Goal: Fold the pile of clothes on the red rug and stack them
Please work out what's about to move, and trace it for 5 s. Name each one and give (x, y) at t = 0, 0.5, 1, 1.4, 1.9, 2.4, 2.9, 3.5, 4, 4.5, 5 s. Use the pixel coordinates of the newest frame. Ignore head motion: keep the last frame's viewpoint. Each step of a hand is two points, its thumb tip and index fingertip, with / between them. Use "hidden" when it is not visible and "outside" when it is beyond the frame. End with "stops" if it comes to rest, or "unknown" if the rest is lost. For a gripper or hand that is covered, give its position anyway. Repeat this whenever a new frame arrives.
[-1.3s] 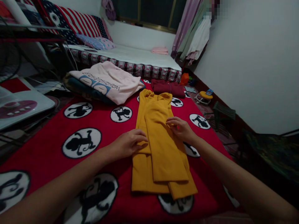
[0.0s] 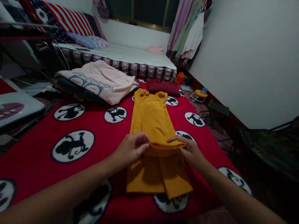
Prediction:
left hand: (149, 147)/(150, 144) (148, 152)/(147, 154) (153, 142)/(157, 130) (150, 134)/(152, 130) (155, 120)/(158, 112) (155, 120)/(158, 112) (156, 120)/(157, 112) (144, 133)/(146, 125) (148, 136)/(153, 128) (134, 139)/(141, 143) (135, 141)/(143, 144)
right hand: (172, 146)/(167, 144) (167, 148)/(164, 145) (161, 141)/(156, 128) (170, 129)/(166, 126) (156, 123)/(157, 113) (156, 123)/(157, 113) (156, 122)/(156, 113) (158, 150)/(157, 135) (165, 125)/(162, 128) (175, 148)/(164, 146) (172, 147)/(161, 144)

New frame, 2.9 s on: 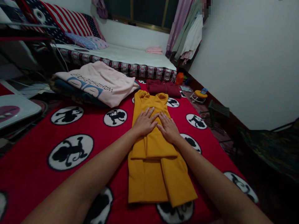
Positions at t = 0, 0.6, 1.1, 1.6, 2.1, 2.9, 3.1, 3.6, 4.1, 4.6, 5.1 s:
mustard yellow buttoned top: (156, 140) (156, 140) (157, 139) (157, 142) (154, 142) (157, 114) (153, 120) (153, 122) (154, 120) (151, 121) (151, 121)
left hand: (157, 122)/(159, 114) (145, 136)/(148, 128) (150, 140)/(155, 132) (135, 144)/(142, 148) (136, 145)/(145, 148) (143, 113)/(142, 114) (142, 116)/(136, 111) (139, 130)/(140, 125) (160, 133)/(161, 121) (159, 133)/(160, 119) (152, 120)/(145, 111)
right hand: (157, 125)/(158, 115) (160, 154)/(159, 138) (167, 128)/(164, 131) (178, 152)/(167, 151) (175, 151)/(163, 148) (175, 112)/(168, 116) (168, 115)/(169, 109) (171, 124)/(169, 121) (166, 104)/(167, 105) (140, 100)/(142, 94) (139, 98)/(138, 99)

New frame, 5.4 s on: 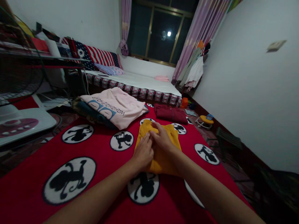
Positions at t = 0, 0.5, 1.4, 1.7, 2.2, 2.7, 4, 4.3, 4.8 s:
left hand: (153, 146)/(154, 135) (157, 133)/(154, 126) (154, 134)/(151, 126) unknown
right hand: (151, 130)/(150, 122) (157, 132)/(161, 126) (163, 134)/(169, 129) stops

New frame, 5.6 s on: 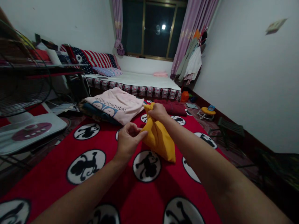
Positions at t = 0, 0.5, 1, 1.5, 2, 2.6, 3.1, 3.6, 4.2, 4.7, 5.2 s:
mustard yellow buttoned top: (158, 134) (161, 131) (165, 139) (165, 141) (167, 141) (166, 142) (164, 141) (165, 143) (168, 140) stops
left hand: (148, 132)/(138, 132) (191, 143)/(193, 144) (152, 126)/(152, 122) (149, 117)/(146, 117) (156, 116)/(155, 115) (158, 122)/(159, 115) (154, 126)/(151, 119) (156, 127)/(158, 121) (166, 129)/(164, 121) (167, 137)/(166, 129) (167, 137)/(167, 129)

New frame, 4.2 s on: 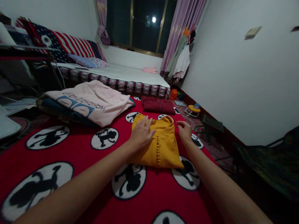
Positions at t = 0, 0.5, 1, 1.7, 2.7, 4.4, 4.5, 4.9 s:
mustard yellow buttoned top: (156, 142) (156, 143) (156, 143) (155, 143) (155, 143) (157, 137) stops
left hand: (153, 130)/(152, 121) (154, 139)/(154, 130) (155, 139)/(154, 130) (154, 138)/(147, 123) (155, 137)/(144, 125) (156, 146)/(159, 146) unknown
right hand: (178, 124)/(176, 122) (164, 128)/(164, 127) (175, 125)/(174, 123) (157, 114)/(156, 114) (160, 127)/(165, 131) (154, 130)/(162, 137) (147, 133)/(159, 136) (158, 135)/(162, 132)

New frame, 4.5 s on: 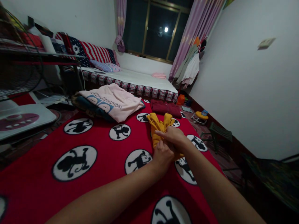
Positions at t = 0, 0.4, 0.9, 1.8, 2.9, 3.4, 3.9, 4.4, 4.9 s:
mustard yellow buttoned top: (164, 134) (163, 133) (181, 111) (166, 105) stops
right hand: (156, 131)/(166, 135) (165, 134)/(168, 132) (184, 111)/(185, 111) (159, 109)/(161, 104) (173, 106)/(177, 106) (159, 108)/(162, 105) (149, 113)/(153, 108) (150, 130)/(151, 123) (150, 132)/(150, 127)

